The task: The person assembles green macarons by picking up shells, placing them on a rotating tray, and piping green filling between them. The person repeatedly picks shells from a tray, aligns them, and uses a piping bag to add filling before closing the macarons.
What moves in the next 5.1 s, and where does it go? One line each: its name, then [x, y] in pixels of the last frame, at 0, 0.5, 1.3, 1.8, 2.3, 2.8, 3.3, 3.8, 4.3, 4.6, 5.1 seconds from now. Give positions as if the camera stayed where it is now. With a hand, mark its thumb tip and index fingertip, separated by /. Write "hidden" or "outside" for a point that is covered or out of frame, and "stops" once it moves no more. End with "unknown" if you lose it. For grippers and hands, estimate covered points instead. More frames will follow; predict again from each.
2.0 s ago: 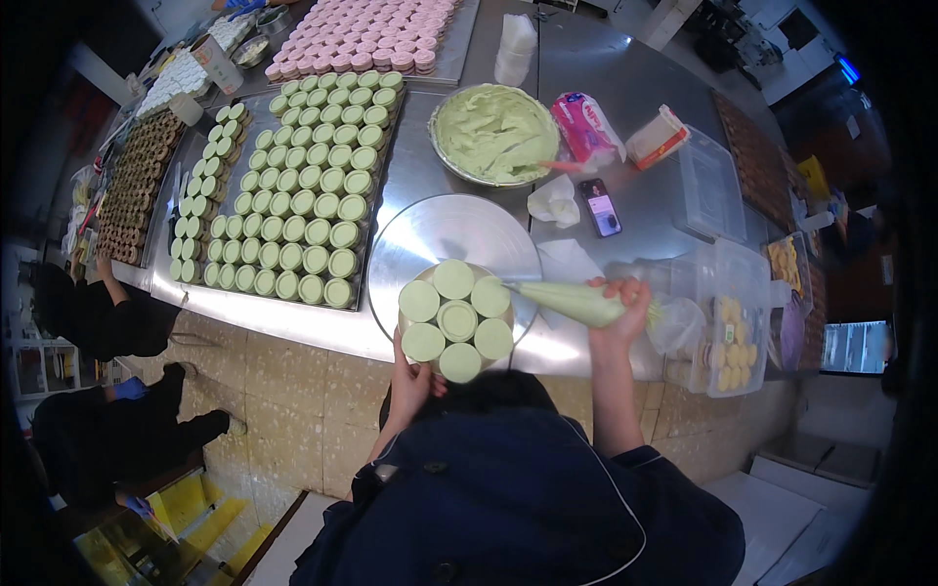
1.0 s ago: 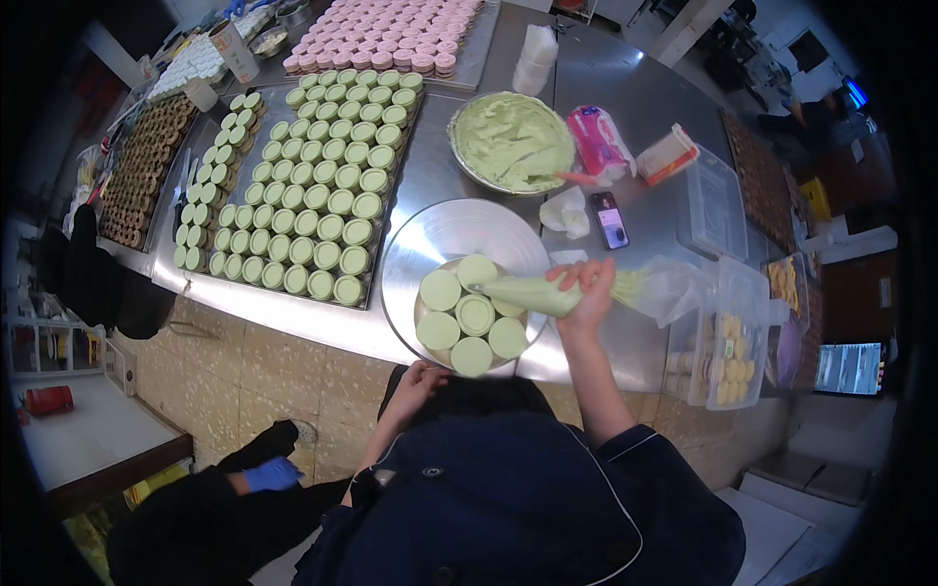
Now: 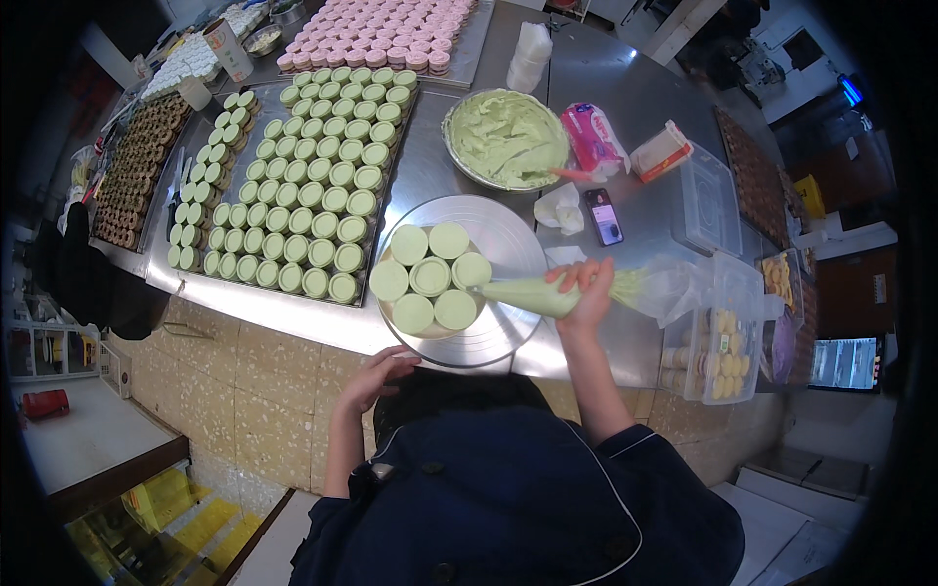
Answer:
piping bag with green cream: [557, 296] [556, 296] [561, 295] [569, 297] [634, 327] [657, 407] [670, 365] [650, 348] [632, 336] [615, 327] [594, 304]
round board of seven green macarons: [429, 277] [448, 240] [502, 253] [503, 285] [452, 300] [423, 285] [423, 285] [446, 301] [450, 318] [440, 324] [449, 312]
round metal turntable: [462, 280] [461, 279] [461, 280] [462, 279] [453, 272] [439, 267] [439, 267] [455, 277] stops
left hand: [397, 355]/[402, 345] [372, 336]/[374, 325] [364, 331]/[368, 317] [371, 331]/[371, 319] [413, 322]/[404, 296] [385, 306]/[379, 286] [323, 251]/[313, 232] [398, 316]/[395, 300] [408, 346]/[392, 314] [410, 363]/[384, 337] [416, 352]/[392, 327]
right hand: [609, 258]/[585, 284] [608, 257]/[583, 284] [613, 258]/[589, 283] [624, 262]/[598, 287] [685, 321]/[656, 333] [690, 409]/[670, 408] [705, 364]/[687, 365] [694, 339]/[676, 350] [678, 323]/[659, 337] [660, 310]/[643, 325] [646, 283]/[626, 297]

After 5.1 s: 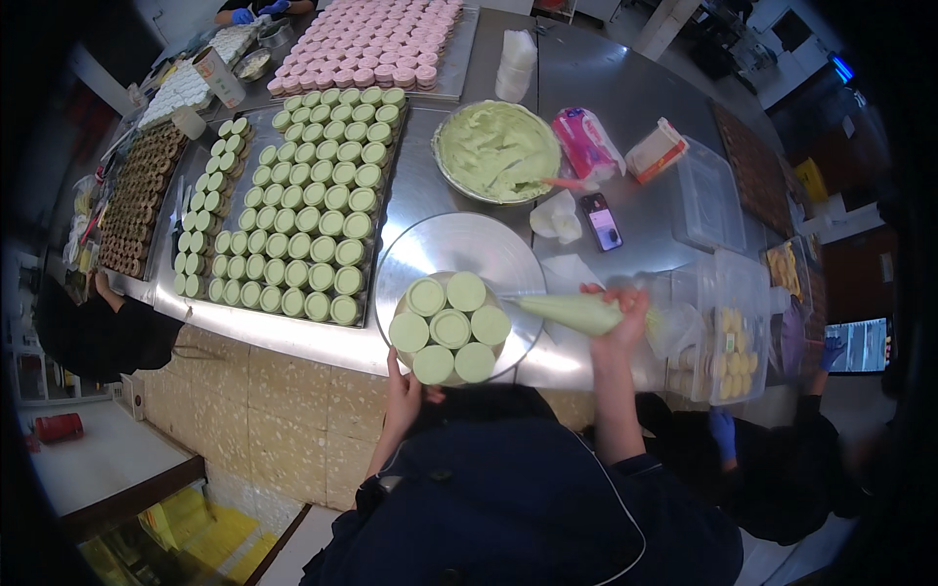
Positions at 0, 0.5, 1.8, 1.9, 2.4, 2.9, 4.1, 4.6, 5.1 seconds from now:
piping bag with green cream: [591, 315] [549, 310] [551, 314] [551, 314] [551, 313] [553, 313] [582, 312] [614, 334] [625, 341]
round board of seven green macarons: [450, 328] [456, 327] [431, 286] [431, 279] [461, 253] [495, 261] [496, 315] [492, 317] [487, 320]
left hand: [418, 370]/[395, 346] [409, 378]/[401, 360] [394, 368]/[404, 361] [384, 360]/[394, 350] [373, 353]/[380, 342] [366, 343]/[368, 329] [385, 346]/[382, 331] [422, 265]/[451, 261] [416, 266]/[458, 268]
right hand: [643, 290]/[623, 306] [602, 271]/[579, 298] [605, 274]/[577, 305] [603, 275]/[577, 304] [604, 273]/[578, 303] [607, 273]/[581, 303] [650, 286]/[617, 310] [678, 321]/[651, 340] [686, 331]/[658, 348]

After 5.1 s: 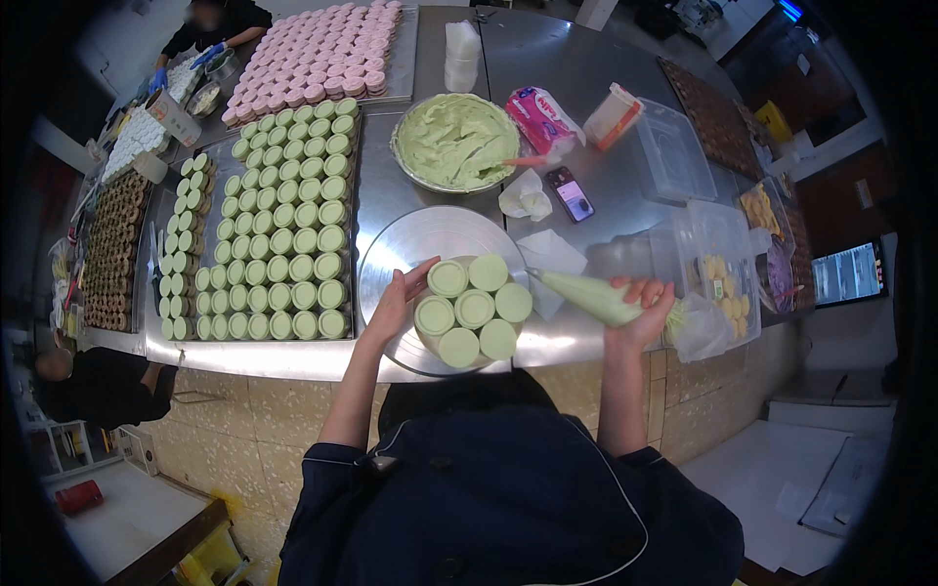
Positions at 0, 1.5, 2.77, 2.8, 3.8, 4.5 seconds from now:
piping bag with green cream: [613, 303] [532, 157] [589, 224] [591, 229] [536, 282] [525, 281]
round board of seven green macarons: [473, 309] [451, 322] [458, 318] [458, 317] [459, 313] [447, 314]
left hand: [394, 266]/[436, 262] [406, 354]/[391, 327] [413, 354]/[397, 328] [413, 353]/[398, 327] [408, 349]/[397, 328] [415, 380]/[422, 372]
right hand: [672, 283]/[647, 304] [553, 124]/[528, 145] [634, 199]/[605, 215] [639, 205]/[611, 220] [581, 235]/[557, 267] [568, 231]/[545, 266]

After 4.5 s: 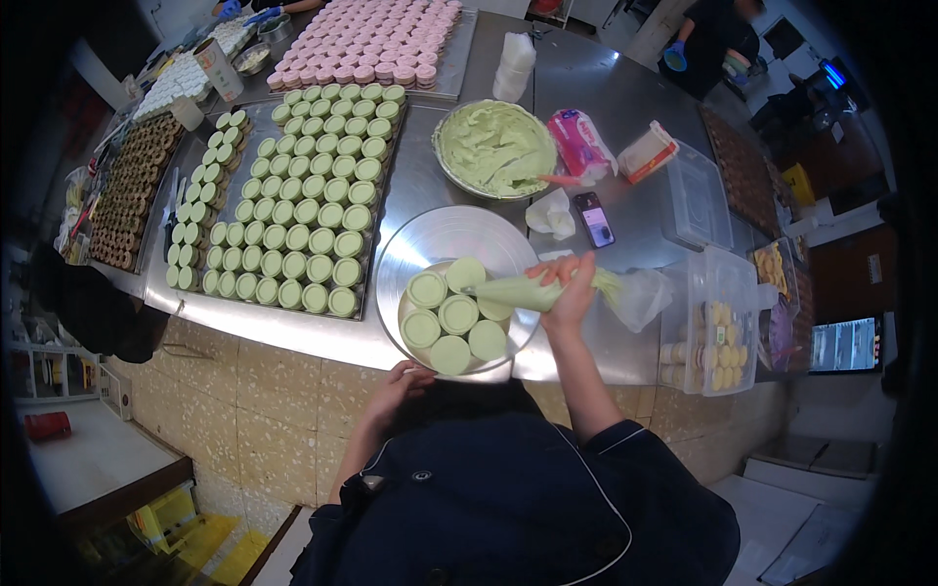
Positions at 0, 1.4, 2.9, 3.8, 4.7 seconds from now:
piping bag with green cream: [544, 293] [550, 301] [570, 292] [571, 297] [541, 300]
round board of seven green macarons: [457, 314] [463, 245] [483, 310] [451, 322] [446, 317]
left hand: [415, 373]/[423, 365] [388, 355]/[394, 348] [431, 344]/[420, 314] [413, 363]/[392, 336] [409, 368]/[411, 360]
right hand: [593, 252]/[566, 282] [600, 263]/[572, 291] [629, 266]/[598, 288] [624, 269]/[595, 291] [591, 261]/[564, 289]

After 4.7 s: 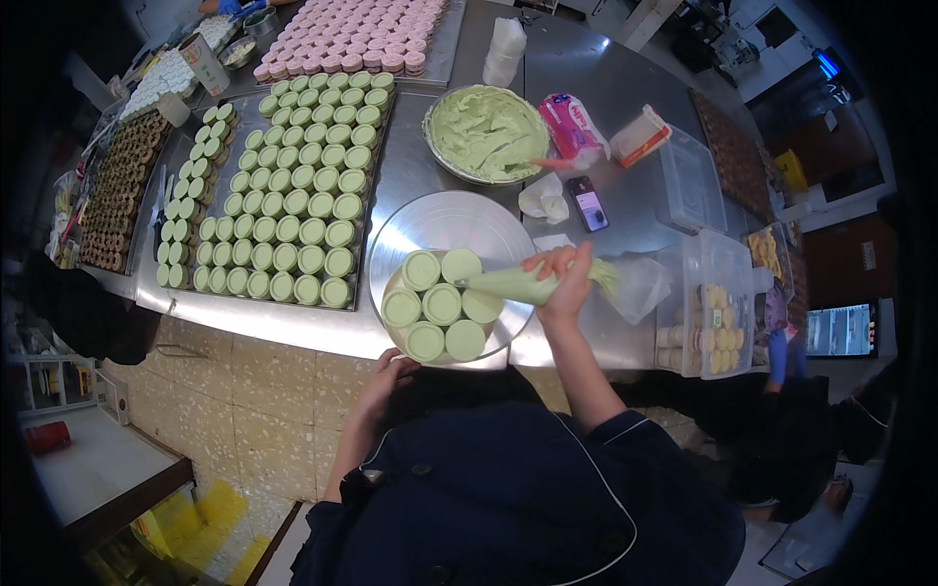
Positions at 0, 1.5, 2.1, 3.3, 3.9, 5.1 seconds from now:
piping bag with green cream: [538, 284] [542, 278] [550, 285] [586, 292] [557, 284] [539, 278]
round board of seven green macarons: [441, 305] [476, 228] [501, 259] [433, 316] [442, 299] [421, 268]
left hand: [405, 358]/[407, 349] [364, 328]/[366, 318] [371, 330]/[374, 320] [390, 350]/[374, 321] [406, 343]/[384, 321] [361, 333]/[363, 321]
right hand: [588, 243]/[562, 272] [594, 241]/[567, 267] [604, 245]/[574, 273] [644, 263]/[615, 286] [611, 250]/[582, 276] [589, 235]/[563, 266]

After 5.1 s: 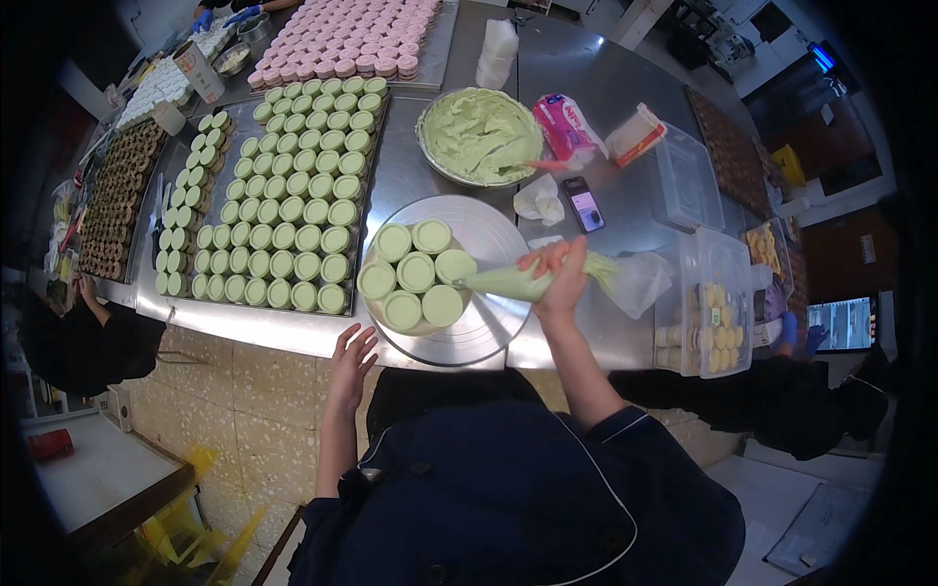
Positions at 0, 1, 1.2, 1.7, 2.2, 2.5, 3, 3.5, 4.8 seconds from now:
piping bag with green cream: [533, 281] [537, 284] [537, 285] [540, 284] [547, 286] [559, 282] [580, 291] [557, 281] [533, 283]
round board of seven green macarons: [416, 272] [467, 235] [480, 243] [491, 272] [474, 301] [456, 307] [417, 324] [432, 303] [417, 262]
left hand: [358, 338]/[360, 326] [390, 355]/[396, 350] [369, 339]/[370, 326] [362, 337]/[361, 324] [364, 339]/[362, 328] [396, 330]/[392, 311] [378, 355]/[362, 327] [395, 345]/[377, 322] [363, 340]/[357, 327]

